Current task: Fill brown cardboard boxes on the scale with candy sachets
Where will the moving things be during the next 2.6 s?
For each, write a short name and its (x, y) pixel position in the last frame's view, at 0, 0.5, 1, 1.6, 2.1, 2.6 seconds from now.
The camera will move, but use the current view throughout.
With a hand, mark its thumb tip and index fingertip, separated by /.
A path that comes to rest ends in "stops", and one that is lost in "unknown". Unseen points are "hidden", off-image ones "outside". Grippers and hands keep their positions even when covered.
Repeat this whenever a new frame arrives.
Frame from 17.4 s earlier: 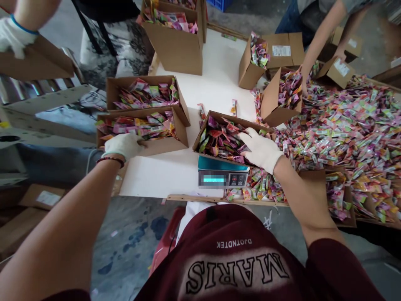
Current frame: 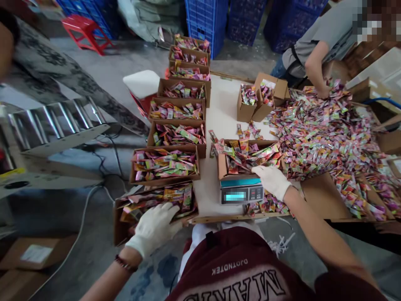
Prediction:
open brown box of candy sachets: (155, 209) (152, 213) (157, 213) (172, 190) (183, 186) (183, 186)
few colorful candy sachets: hidden hidden hidden (263, 155) (278, 158) (314, 155)
left hand: (179, 220)/(177, 214) (207, 155)/(209, 155) (139, 217)/(130, 215) (150, 183)/(140, 184) (173, 187)/(154, 182) unknown
right hand: (261, 175)/(251, 171) (292, 174)/(288, 164) (276, 160)/(270, 152) (265, 159)/(257, 156) (289, 155)/(283, 157) (326, 158)/(321, 157)

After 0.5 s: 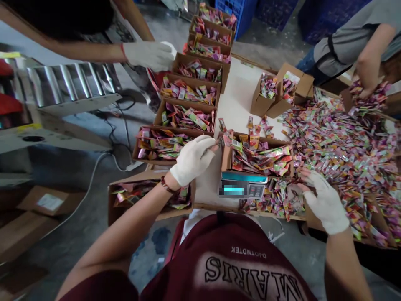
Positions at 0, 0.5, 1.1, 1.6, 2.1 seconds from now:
open brown box of candy sachets: (150, 197) (156, 194) (174, 174) (185, 174) (185, 174)
few colorful candy sachets: hidden hidden (274, 158) (290, 164) (331, 170)
left hand: (216, 148)/(217, 147) (138, 194)/(131, 190) (153, 163)/(144, 162) (176, 173)/(157, 164) unknown
right hand: (302, 186)/(300, 174) (288, 167)/(283, 157) (275, 163)/(267, 158) (303, 165)/(296, 165) (345, 176)/(339, 174)

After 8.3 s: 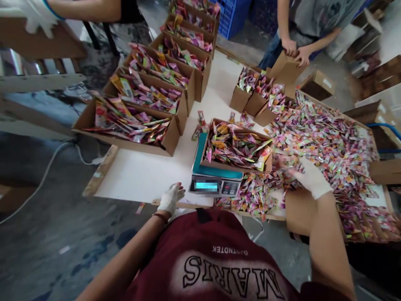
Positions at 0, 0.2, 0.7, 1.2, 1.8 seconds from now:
handful of colorful candy sachets: hidden hidden (238, 148) (334, 167) hidden
left hand: (180, 183)/(181, 184) (176, 187)/(176, 186) (170, 191)/(169, 191) (176, 190)/(175, 190) (175, 194)/(174, 193)
right hand: (292, 165)/(295, 154) (253, 158)/(252, 145) (245, 154)/(234, 147) (333, 167)/(337, 154) (226, 154)/(223, 134)

